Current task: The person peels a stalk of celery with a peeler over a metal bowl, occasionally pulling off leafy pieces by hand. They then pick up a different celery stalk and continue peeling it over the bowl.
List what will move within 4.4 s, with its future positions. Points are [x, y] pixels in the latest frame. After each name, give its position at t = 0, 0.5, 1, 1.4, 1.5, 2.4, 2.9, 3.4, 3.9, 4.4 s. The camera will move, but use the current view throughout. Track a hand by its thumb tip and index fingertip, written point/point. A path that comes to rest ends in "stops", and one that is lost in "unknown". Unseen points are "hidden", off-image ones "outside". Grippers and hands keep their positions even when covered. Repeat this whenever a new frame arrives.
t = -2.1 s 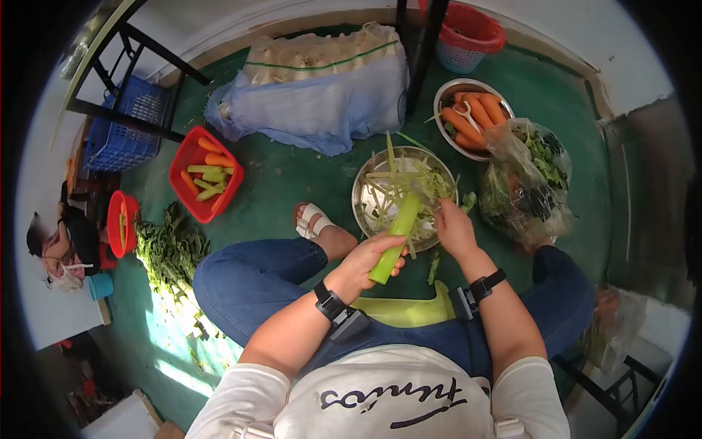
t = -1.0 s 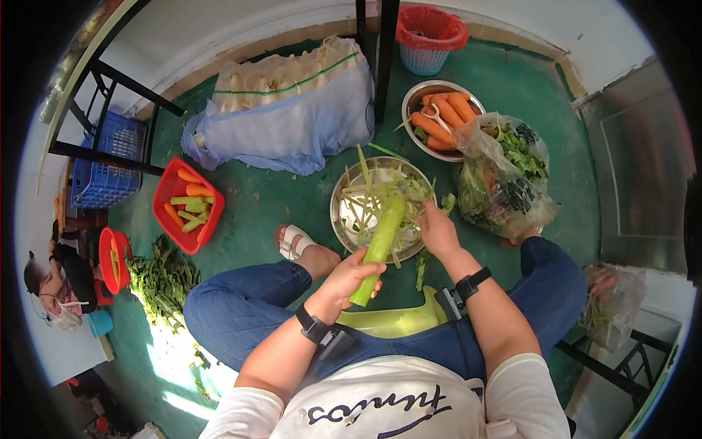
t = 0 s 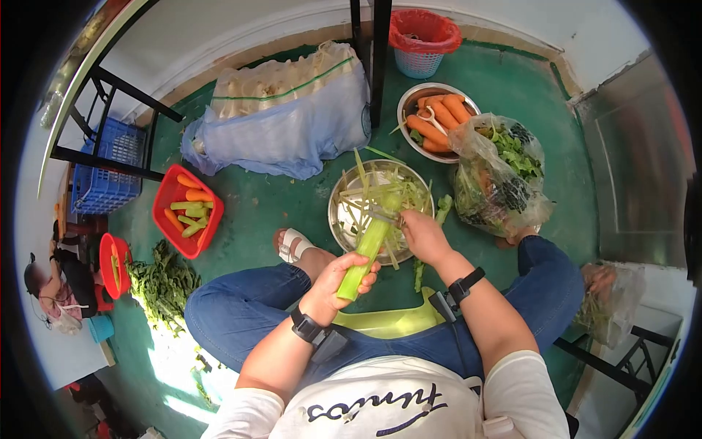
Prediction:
metal peeler with wooden handle: [391, 218] [411, 220] [393, 224] [412, 231] [409, 228] [412, 212] [413, 205] [401, 209] [405, 234] [410, 216]
left hand: [364, 258]/[379, 254] [359, 258]/[377, 253] [358, 247]/[374, 255] [358, 246]/[375, 254] [356, 244]/[372, 251] [354, 244]/[375, 249] [355, 250]/[374, 257] [355, 249]/[372, 256] [357, 243]/[374, 250] [365, 245]/[386, 249]
right hand: [406, 227]/[405, 215] [416, 232]/[420, 226] [402, 234]/[403, 224] [413, 240]/[418, 234] [410, 235]/[415, 229] [415, 228]/[420, 222] [420, 222]/[423, 213] [414, 220]/[417, 212] [394, 220]/[389, 230] [399, 215]/[400, 219]

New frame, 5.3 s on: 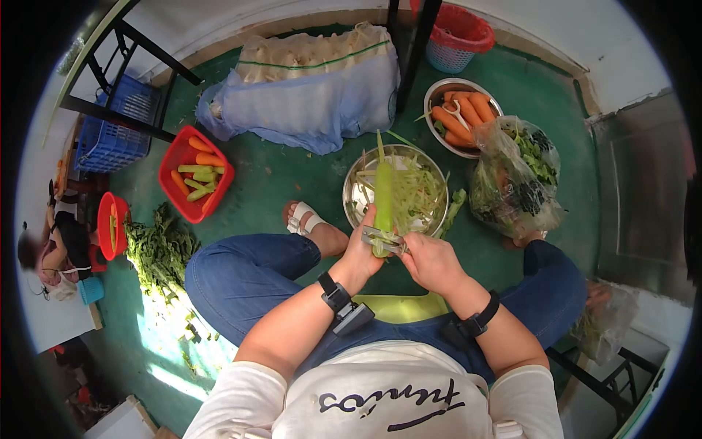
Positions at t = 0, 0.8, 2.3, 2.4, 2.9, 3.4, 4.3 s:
thick peeled pale green stalk: [383, 209] [389, 215] [415, 210] [426, 207] [449, 213] [428, 217] [440, 216]
metal peeler with wooden handle: [392, 243] [403, 217] [437, 197] [452, 191] [470, 191] [448, 201] [464, 198]
left hand: [370, 205]/[390, 215] [379, 209]/[396, 230] [421, 261]/[422, 223] [419, 262]/[417, 218] [396, 221]/[391, 220] [407, 224]/[406, 214] [387, 219]/[389, 210]
right hand: [403, 256]/[410, 245] [415, 233]/[421, 226] [418, 206]/[417, 212] [429, 199]/[428, 205] [464, 198]/[444, 191] [440, 203]/[423, 204] [453, 203]/[436, 199]

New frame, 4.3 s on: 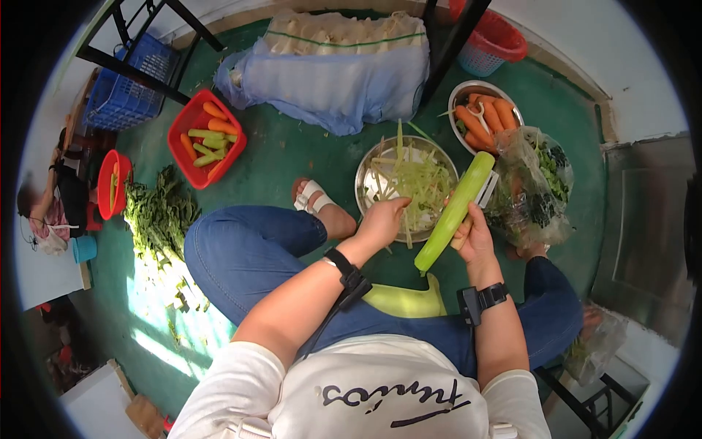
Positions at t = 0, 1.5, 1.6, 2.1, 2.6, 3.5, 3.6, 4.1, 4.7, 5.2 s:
thick peeled pale green stalk: [454, 213] [267, 129] [184, 127] [207, 182] [199, 139] stops
leafy green stalk: [431, 254] [431, 254] [431, 254] [431, 254] [431, 254] [449, 229] [447, 229] [445, 236] [447, 218] [431, 201]
metal peeler with wooden handle: [483, 199] [445, 197] [444, 196] [438, 225] [450, 247] [444, 247] [443, 247] [446, 246] [465, 216] [478, 198]
left hand: [403, 208]/[406, 199] [202, 155]/[226, 145] [118, 165]/[144, 147] [190, 178]/[193, 181] [175, 150]/[177, 145] [404, 132]/[404, 131] [405, 137]/[406, 135] [406, 147]/[408, 146] [424, 205]/[424, 201] [444, 225]/[438, 220]
right hand: [472, 201]/[455, 195] [440, 201]/[429, 198] [436, 200]/[426, 197] [428, 213]/[422, 214] [451, 229]/[449, 235] [440, 235]/[446, 236] [439, 234]/[447, 235] [439, 231]/[448, 234] [447, 212]/[448, 216] [462, 195]/[456, 206]

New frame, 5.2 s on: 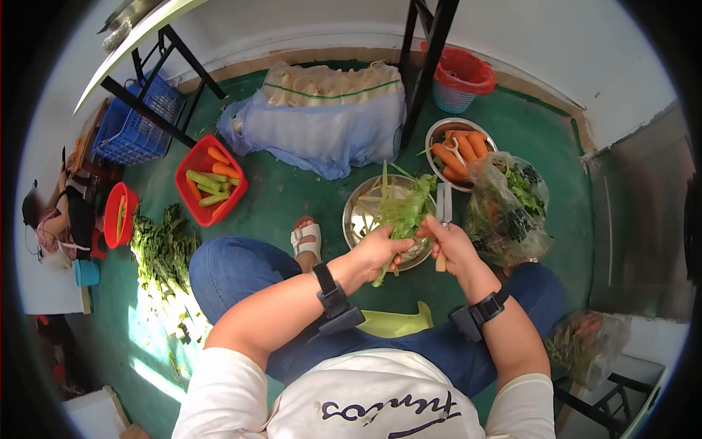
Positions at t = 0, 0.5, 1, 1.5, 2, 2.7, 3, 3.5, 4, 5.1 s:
leafy green stalk: [404, 225] [411, 210] [400, 225] [401, 235] [403, 236] [399, 223] [399, 236] [398, 233] [395, 232] [390, 224]
metal peeler with wooden handle: [443, 217] [434, 210] [406, 226] [429, 232] [434, 218] [407, 214] [430, 199] [430, 197] [428, 213] [421, 228]
left hand: [414, 243]/[410, 240] [418, 238]/[416, 226] [407, 236]/[407, 231] [398, 250]/[398, 247] [402, 253]/[404, 250] [406, 234]/[402, 226] [402, 245]/[398, 229] [401, 243]/[398, 227] [400, 239]/[397, 226] [375, 198]/[393, 218]
right hand: [428, 216]/[425, 227] [419, 211]/[418, 220] [420, 235]/[423, 228] [429, 237]/[434, 234] [423, 214]/[419, 223] [425, 220]/[424, 214] [440, 212]/[441, 206] [442, 214]/[443, 208] [431, 215]/[436, 206] [420, 234]/[416, 214]

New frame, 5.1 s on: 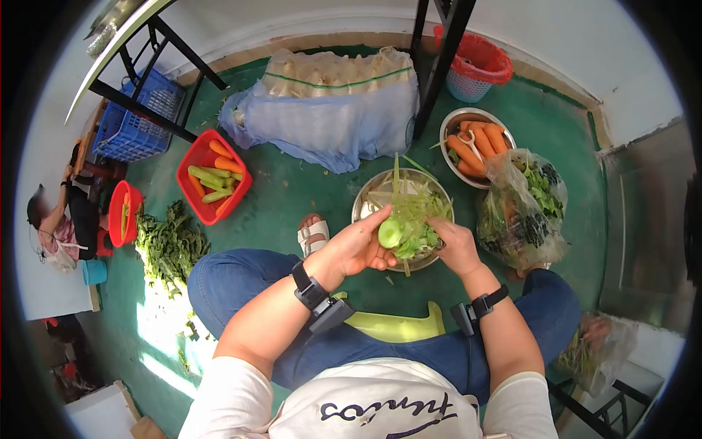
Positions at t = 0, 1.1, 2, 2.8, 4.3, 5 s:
leafy green stalk: [404, 233] [424, 227] [407, 245] stops
metal peeler with wooden handle: [437, 236] [405, 249] [426, 237] [420, 230] [430, 226] [415, 231]
left hand: [388, 208]/[407, 229] [410, 266]/[415, 249] [388, 270]/[390, 272] [389, 263]/[391, 267] [390, 257]/[394, 260] [399, 271]/[398, 266]
right hand: [435, 242]/[431, 222] [419, 262]/[426, 253] [427, 248]/[433, 243] [427, 241]/[428, 239] [431, 232]/[438, 230] [418, 241]/[423, 235]

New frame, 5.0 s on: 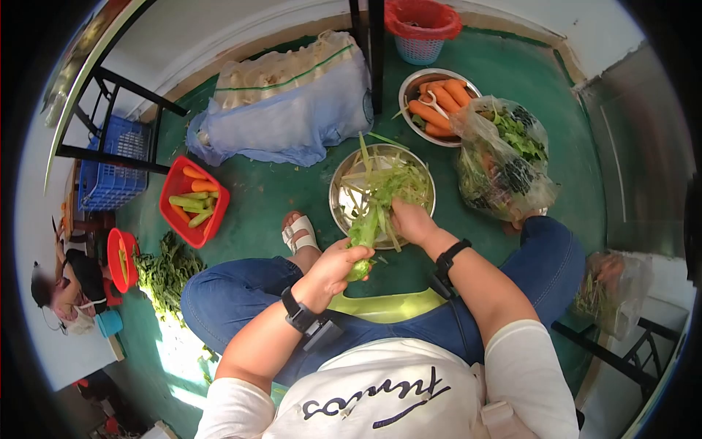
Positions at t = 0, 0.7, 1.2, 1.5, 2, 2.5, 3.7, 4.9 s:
metal peeler with wooden handle: [388, 205] [410, 200] [390, 202] [376, 222] [410, 200] [393, 209] [397, 212] [375, 206]
left hand: [373, 250]/[372, 245] [360, 253]/[361, 251] [358, 238]/[359, 230] [361, 249]/[361, 235] [359, 269]/[365, 253] [366, 242]/[366, 231] [363, 240]/[365, 234] [361, 250]/[366, 242]
right hand: [394, 215]/[397, 207] [414, 209]/[418, 206] [395, 211]/[404, 207] [382, 229]/[385, 220] [414, 209]/[418, 206] [396, 217]/[402, 212] [397, 216]/[405, 214] [392, 217]/[395, 213]

